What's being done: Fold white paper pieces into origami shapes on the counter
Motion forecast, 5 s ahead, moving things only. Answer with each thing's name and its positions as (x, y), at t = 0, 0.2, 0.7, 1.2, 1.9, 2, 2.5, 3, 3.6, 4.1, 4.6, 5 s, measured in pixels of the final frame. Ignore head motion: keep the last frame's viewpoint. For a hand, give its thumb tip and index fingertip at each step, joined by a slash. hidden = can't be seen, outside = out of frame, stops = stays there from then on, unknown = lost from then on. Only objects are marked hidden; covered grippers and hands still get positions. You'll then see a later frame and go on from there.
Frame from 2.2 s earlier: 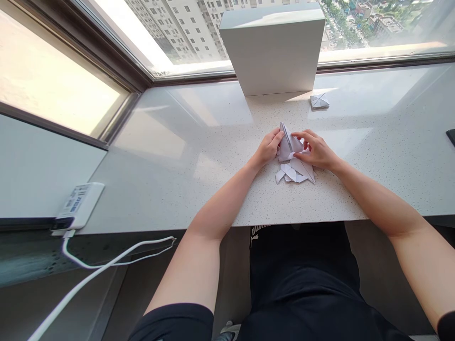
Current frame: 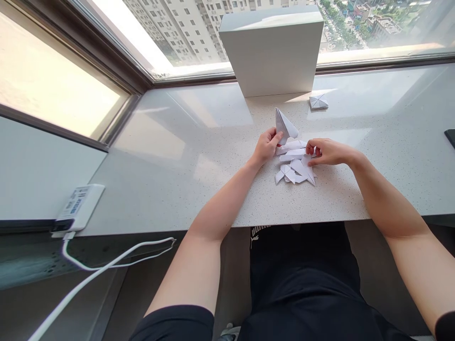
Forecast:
white origami heart stack: (284, 126) (285, 126) (286, 126) (285, 126) (286, 126) (286, 126) (288, 128) (288, 129) (292, 129) (297, 136) (295, 141) (296, 141)
white origami heart: (305, 169) (305, 169) (305, 171) (307, 145) (311, 123) (310, 125) (304, 129) (296, 133) (295, 137) (295, 141) hidden hidden
left hand: (287, 130)/(283, 138) (287, 129)/(282, 138) (288, 129)/(283, 138) (288, 131)/(282, 139) (289, 132)/(282, 141) (289, 133)/(283, 140) (291, 136)/(288, 143) (293, 137)/(289, 143) (295, 137)/(287, 146) (298, 142)/(290, 151) (294, 144)/(288, 150) (293, 143)/(287, 149)
right hand: (306, 166)/(307, 157) (305, 166)/(306, 157) (308, 161)/(311, 159) (307, 139)/(317, 131) (306, 135)/(309, 127) (304, 136)/(309, 129) (299, 140)/(304, 127) (296, 138)/(303, 135) (293, 144)/(301, 138) (296, 137)/(304, 134) (296, 142)/(291, 138) (297, 140)/(292, 140)

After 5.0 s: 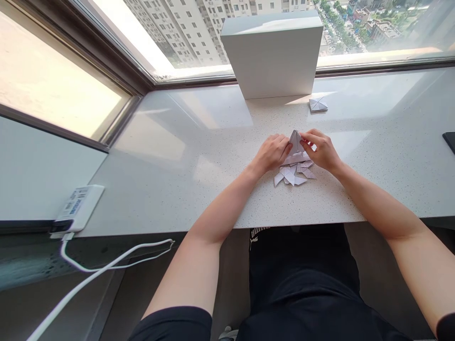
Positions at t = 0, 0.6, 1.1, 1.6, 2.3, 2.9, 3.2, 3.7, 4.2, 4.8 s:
white origami heart stack: (296, 143) (296, 145) (298, 145) (298, 148) (294, 124) (287, 128) (288, 130) (296, 125) (340, 99) (344, 98)
left hand: (293, 145)/(287, 151) (290, 147)/(289, 152) (291, 147)/(288, 153) (291, 147)/(288, 151) (291, 134)/(285, 138) (285, 127)/(277, 136) (286, 129)/(278, 138) (288, 132)/(282, 136) (290, 134)/(285, 135) (288, 133)/(287, 136)
right hand: (297, 142)/(291, 142) (297, 146)/(294, 146) (298, 148)/(298, 145) (304, 142)/(305, 143) (305, 132)/(314, 134) (295, 144)/(302, 141) (294, 147)/(300, 145) (302, 139)/(309, 139) (345, 115)/(344, 112) (345, 115)/(354, 105)

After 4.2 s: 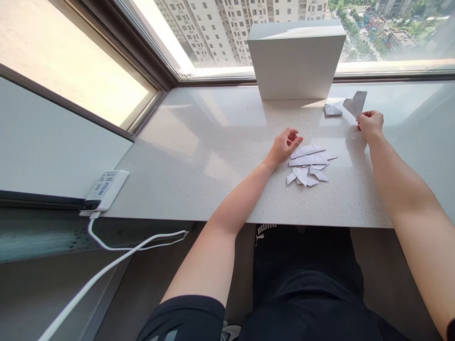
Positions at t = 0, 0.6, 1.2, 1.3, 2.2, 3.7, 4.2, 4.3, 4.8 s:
white origami boat: (306, 151) (306, 151) (306, 151) (306, 151) (306, 151) (302, 131) (295, 128) (294, 128) (295, 133)
white origami boat: hidden hidden hidden hidden (330, 152) (330, 152) (321, 157) (321, 156) (321, 151)
left hand: (305, 136)/(299, 136) (303, 135)/(300, 138) (303, 135)/(300, 138) (303, 135)/(300, 138) (304, 144)/(302, 145) (300, 136)/(297, 134) (295, 129)/(286, 132) (294, 129)/(286, 132) (294, 130)/(285, 124)
right hand: (359, 121)/(358, 118) (359, 121)/(368, 112) (359, 116)/(360, 113) (358, 116)/(358, 114) (334, 137)/(338, 138) (321, 155)/(322, 147) (324, 159)/(329, 157) (324, 158)/(330, 155) (328, 154)/(329, 149)

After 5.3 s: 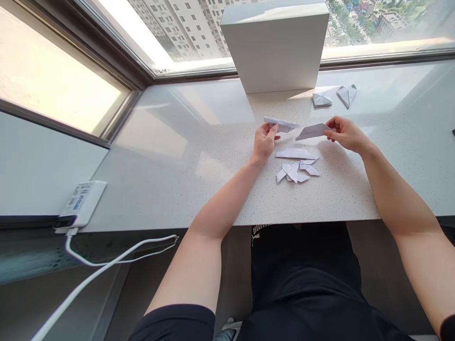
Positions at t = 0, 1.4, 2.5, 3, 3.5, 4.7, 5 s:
white origami boat: (282, 125) (284, 124) (299, 136) (301, 139) (300, 137) (302, 133) (297, 129)
white origami boat: (313, 131) (310, 127) (303, 139) (303, 139) (301, 136) hidden hidden
left hand: (278, 122)/(278, 126) (282, 125)/(275, 125) (289, 148)/(294, 134) (289, 141)/(295, 138) (286, 137)/(292, 132) (283, 136)/(291, 130) (280, 132)/(287, 128)
right hand: (317, 133)/(325, 131) (309, 134)/(313, 133) (309, 141)/(308, 139) (311, 139)/(310, 133) (311, 133)/(304, 132) (312, 135)/(308, 124) (300, 160)/(304, 154)

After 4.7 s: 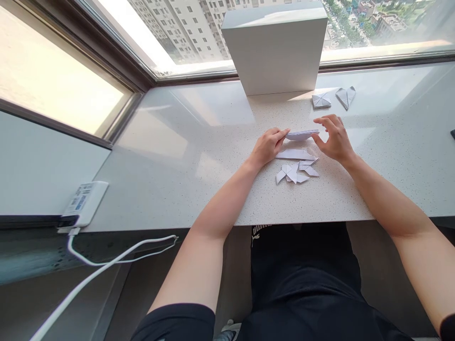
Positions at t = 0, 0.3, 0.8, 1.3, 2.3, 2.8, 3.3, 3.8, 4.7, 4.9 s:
white origami boat: (301, 134) (296, 130) (296, 131) (297, 132) (300, 136) (306, 143) stops
white origami boat: (296, 153) (293, 155) (294, 150) (309, 152) (306, 140) (322, 117) (300, 138) (302, 136) (303, 141) (303, 142)
left hand: (283, 137)/(290, 131) (280, 133)/(286, 129) (281, 134)/(287, 131) (281, 133)/(287, 131) (284, 139)/(291, 133) (286, 141)/(291, 141) (287, 142)/(293, 131) (287, 143)/(294, 131) (288, 145)/(294, 128) (288, 144)/(294, 136)
right hand: (311, 137)/(307, 125) (299, 161)/(303, 155) (302, 151)/(302, 153) (308, 135)/(307, 138) (312, 134)/(307, 136) (329, 120)/(319, 119) (307, 138)/(300, 141) (313, 132)/(304, 134) (312, 136)/(304, 137) (308, 140)/(301, 143)

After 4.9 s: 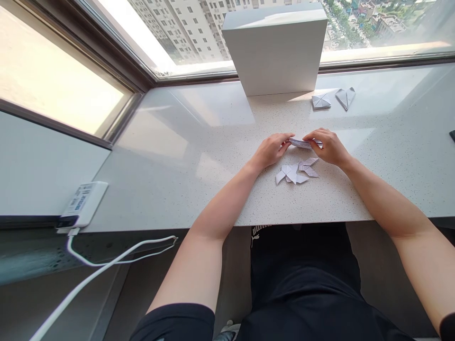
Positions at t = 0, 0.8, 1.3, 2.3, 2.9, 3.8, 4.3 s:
white origami boat: (303, 144) (299, 139) (298, 139) (299, 139) (311, 129) (320, 120) (320, 119)
left hand: (287, 144)/(294, 136) (283, 140)/(287, 138) (282, 141)/(285, 140) (282, 139)/(285, 142) (284, 139)/(286, 134) (286, 139)/(288, 135) (287, 141)/(289, 140)
right hand: (308, 141)/(301, 143) (309, 138)/(305, 138) (309, 137)/(308, 137) (313, 137)/(314, 137) (325, 127)/(330, 123) (335, 121)/(337, 115) (326, 126)/(329, 126)

